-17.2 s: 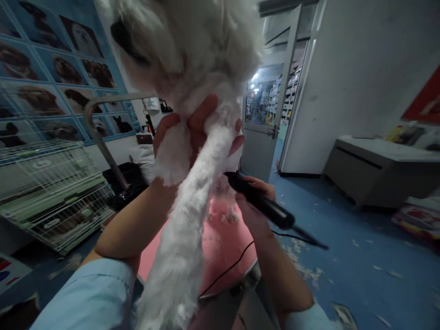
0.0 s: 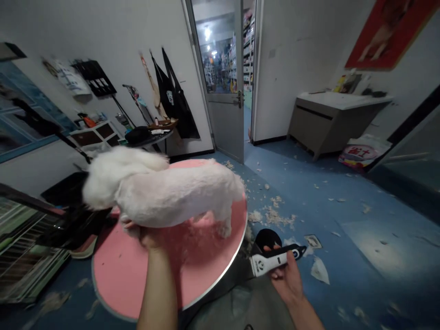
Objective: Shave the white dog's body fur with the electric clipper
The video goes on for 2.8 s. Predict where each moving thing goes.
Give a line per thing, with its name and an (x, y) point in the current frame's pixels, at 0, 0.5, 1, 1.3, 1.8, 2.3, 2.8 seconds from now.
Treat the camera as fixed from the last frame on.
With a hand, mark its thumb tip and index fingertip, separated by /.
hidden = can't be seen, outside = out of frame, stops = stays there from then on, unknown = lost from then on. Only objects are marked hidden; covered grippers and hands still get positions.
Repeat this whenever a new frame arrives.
small white dog: hidden hidden hidden (186, 182) (194, 184) (196, 181) (193, 178)
black corded electric clipper: (276, 259) (272, 247) (256, 242) (248, 224) (242, 217) (248, 218) (244, 220)
right hand: (285, 249)/(274, 248) (270, 244)/(266, 240) (259, 241)/(253, 234) (244, 226)/(244, 216) (229, 216)/(230, 213) (233, 221)/(231, 217) (230, 230)/(234, 224)

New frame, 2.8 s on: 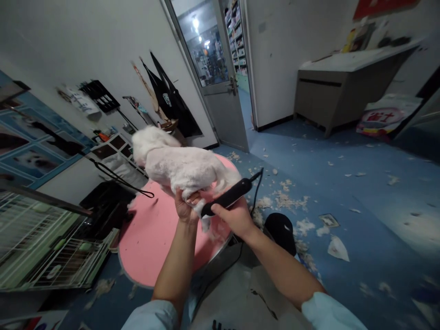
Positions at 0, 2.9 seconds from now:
black corded electric clipper: (227, 198) (237, 184)
left hand: (179, 182)/(185, 191) (185, 182)/(192, 178)
right hand: (213, 207)/(219, 203) (223, 187)/(225, 177)

